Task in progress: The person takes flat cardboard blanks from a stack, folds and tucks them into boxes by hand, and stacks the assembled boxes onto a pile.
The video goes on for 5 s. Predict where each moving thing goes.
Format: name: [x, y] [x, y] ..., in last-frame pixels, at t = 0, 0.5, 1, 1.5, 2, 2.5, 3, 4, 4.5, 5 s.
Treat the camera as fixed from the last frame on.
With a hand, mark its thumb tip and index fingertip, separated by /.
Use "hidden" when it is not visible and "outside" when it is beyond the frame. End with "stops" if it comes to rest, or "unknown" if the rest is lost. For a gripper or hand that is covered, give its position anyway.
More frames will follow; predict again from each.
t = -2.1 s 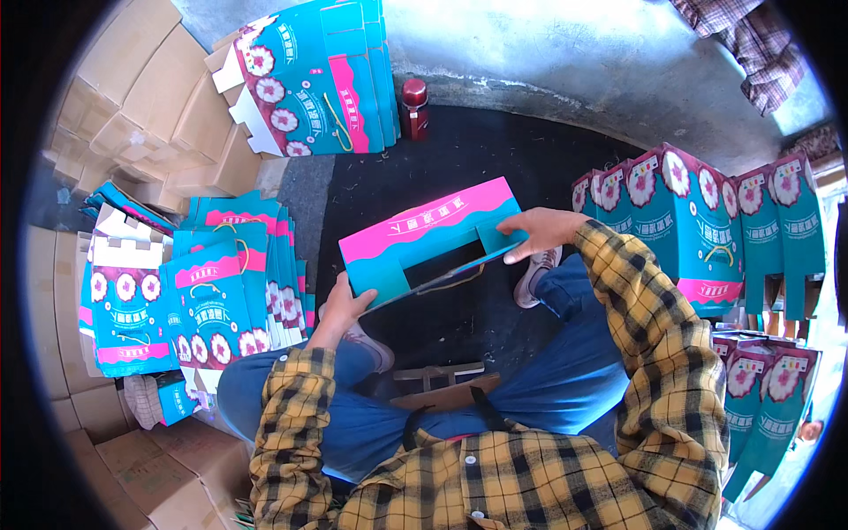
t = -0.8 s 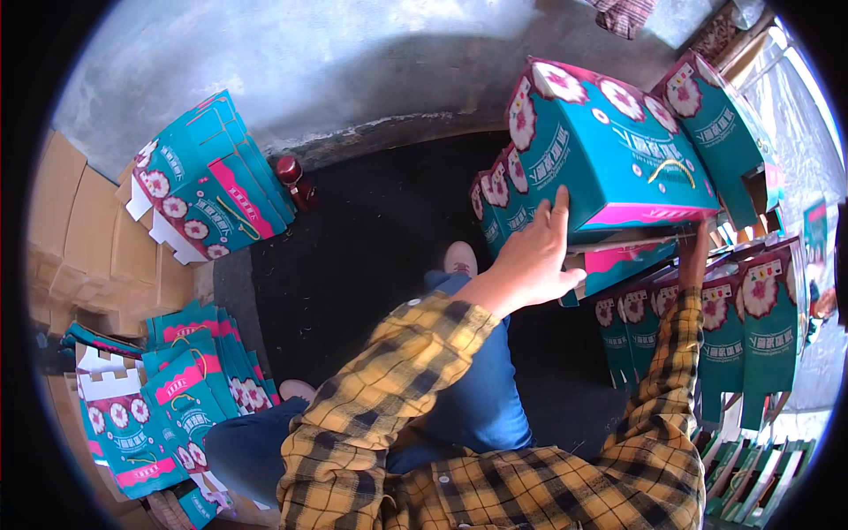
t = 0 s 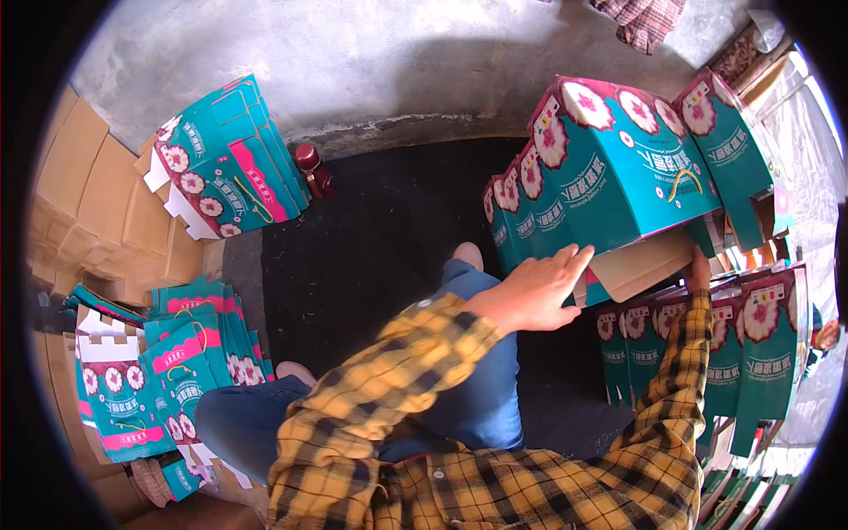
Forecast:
teal and pink gift box: [631, 175] [615, 160] stops
teal and pink gift box: [189, 388] [189, 388] [189, 388] [185, 404] [168, 418] [121, 319] [236, 346] [302, 301] [316, 290] [324, 297]
left hand: [566, 308]/[579, 242] [230, 363]/[213, 352] [175, 364]/[181, 349] [220, 413]/[227, 402] [175, 433]/[178, 425] [121, 391]/[114, 377] [173, 341]/[164, 319] [275, 370]/[253, 326] [312, 387]/[292, 338] [329, 396]/[315, 350]
right hand: [697, 238]/[686, 238] [659, 292]/[661, 279] [361, 317]/[333, 311] [379, 314]/[370, 304] [382, 315]/[373, 302] [333, 292]/[310, 270] [306, 309]/[317, 303] [332, 200]/[348, 214] [357, 180]/[355, 132] [348, 155]/[362, 147]

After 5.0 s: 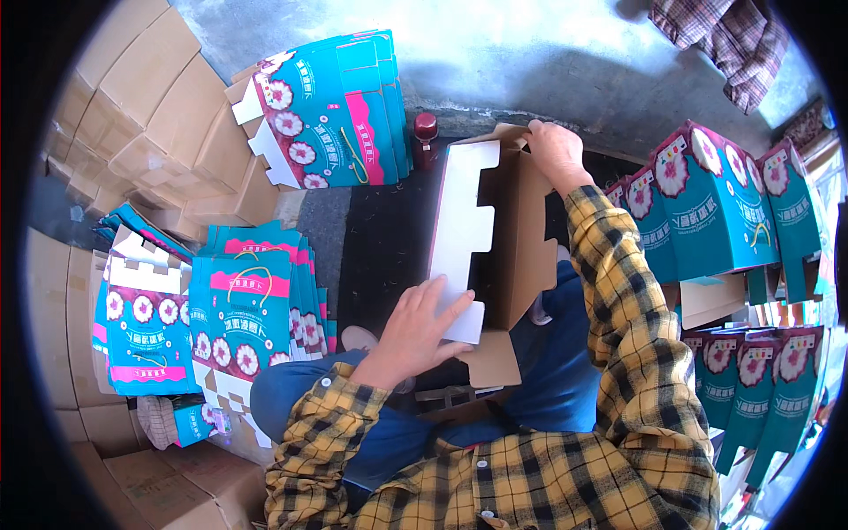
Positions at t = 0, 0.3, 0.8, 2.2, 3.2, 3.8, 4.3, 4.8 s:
teal and pink gift box: [490, 245] [485, 242] [494, 243] [445, 232] [458, 283] [431, 222] [444, 267] [440, 267]
left hand: [463, 339]/[470, 291] [467, 349]/[462, 303] [510, 329]/[513, 294] [432, 291]/[424, 263] [366, 274]/[385, 281] [330, 271]/[348, 264] [354, 277]/[367, 276] [394, 293]/[379, 282]
right hand: [523, 134]/[535, 132] [503, 179]/[517, 168] [509, 176]/[522, 174] [496, 250]/[490, 233] [537, 183]/[522, 204] [538, 209]/[529, 201] [517, 199]/[512, 217] [500, 195]/[504, 218]

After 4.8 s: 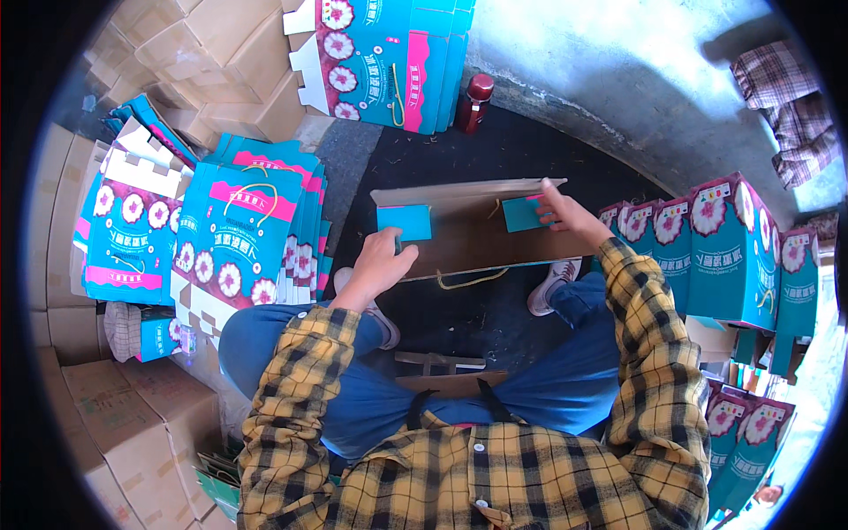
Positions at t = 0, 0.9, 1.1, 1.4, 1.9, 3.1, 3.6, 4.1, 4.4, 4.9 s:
teal and pink gift box: [474, 232] [471, 238] [471, 239] [473, 236] [463, 240] [500, 177] [800, 281] [795, 294] [776, 282] [768, 292]
left hand: [412, 245]/[397, 230] [385, 250]/[376, 245] [387, 246]/[373, 245] [389, 228]/[373, 231] [403, 267]/[384, 251] [421, 233]/[413, 218] [718, 314]/[740, 255] [741, 337]/[777, 291] [712, 324]/[741, 282] [642, 326]/[654, 300]
right hand: [546, 177]/[538, 201] [534, 208]/[547, 190] [527, 227]/[545, 186] [524, 231]/[542, 186] [539, 217]/[552, 222] [581, 174]/[603, 163] [789, 355]/[793, 337] [772, 356]/[769, 347] [757, 358]/[756, 351] [714, 394]/[711, 383]

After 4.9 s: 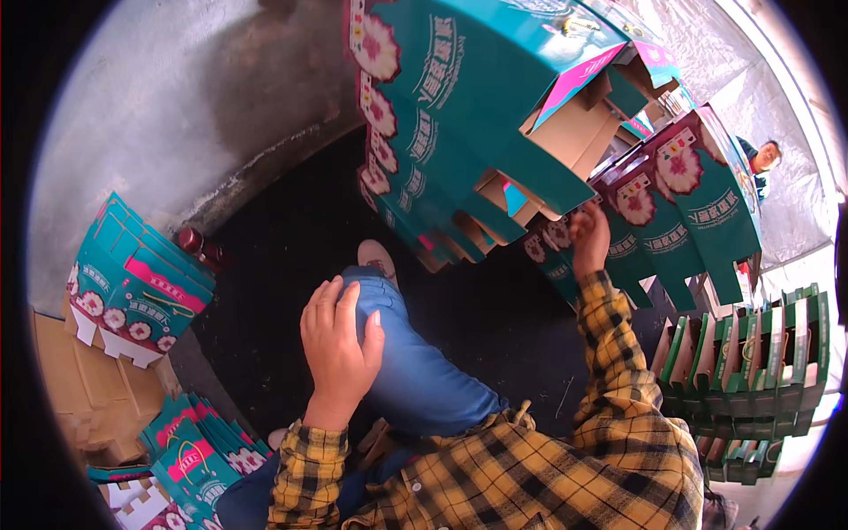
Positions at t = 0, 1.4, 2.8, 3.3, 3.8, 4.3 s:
teal and pink gift box: [444, 152] [448, 143] [491, 126] [479, 123] stops
teal and pink gift box: [484, 86] [482, 66] [536, 73] [528, 62] stops
stack of assembled teal boxes: [424, 212] [394, 186] [453, 174] [432, 185] stops
left hand: [369, 312]/[352, 281] [371, 310]/[356, 277] [356, 331]/[354, 310] [357, 340]/[346, 312] [291, 414]/[273, 390] [228, 495]/[231, 490]
right hand: [596, 205]/[583, 198] [382, 225]/[378, 217] [430, 195]/[429, 189] [408, 225]/[405, 215] [303, 325]/[304, 315] [252, 390]/[238, 372]

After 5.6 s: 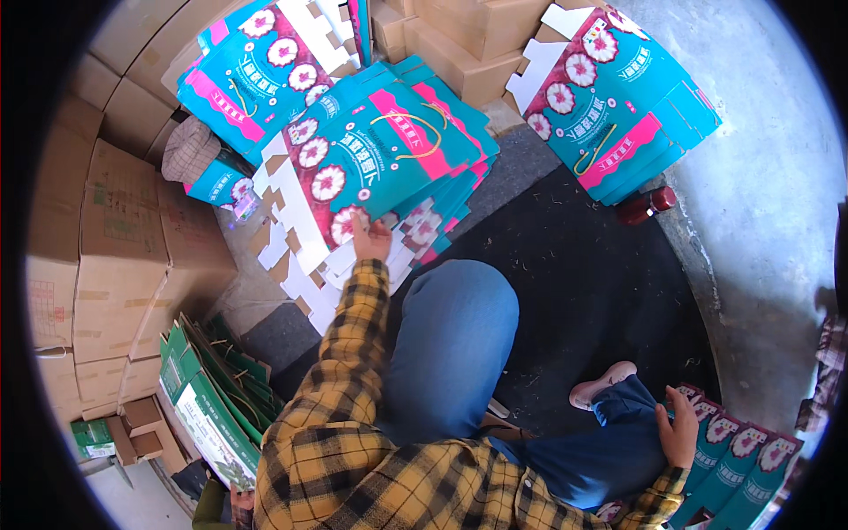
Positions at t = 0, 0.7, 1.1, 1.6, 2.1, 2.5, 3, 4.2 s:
teal and pink gift box: [360, 159] [449, 100] [604, 267] [620, 347] [628, 331] [654, 313] [645, 328] [627, 311]
left hand: [352, 207]/[372, 212] [348, 173]/[343, 143] [579, 243]/[594, 203] [618, 410]/[659, 334] [641, 360]/[680, 309] [598, 366]/[645, 341] [584, 396]/[639, 374] [605, 409]/[622, 389]
right hand: [664, 407]/[675, 387] [672, 419]/[684, 400] [714, 409]/[721, 380] [691, 351]/[673, 345] [693, 336]/[677, 337] [730, 321]/[717, 324] [724, 319]/[714, 323] [722, 323]/[710, 317]

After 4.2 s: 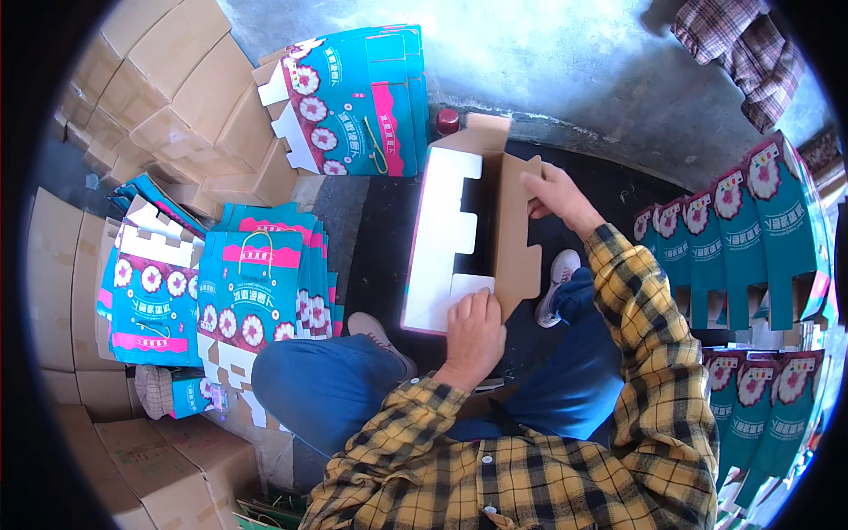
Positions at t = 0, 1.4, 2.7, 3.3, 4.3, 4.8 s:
teal and pink gift box: [470, 236] [448, 256] [477, 250] [477, 282] [477, 285] [476, 290]
left hand: [501, 320]/[494, 295] [458, 318]/[433, 285] [360, 304]/[379, 293] [398, 294]/[392, 283] [399, 301]/[395, 301] [412, 312]/[400, 295]
right hand: [528, 164]/[526, 170] [499, 266]/[486, 230] [577, 193]/[561, 193] [536, 228]/[538, 233] [534, 258]/[543, 219] [532, 262]/[542, 225]

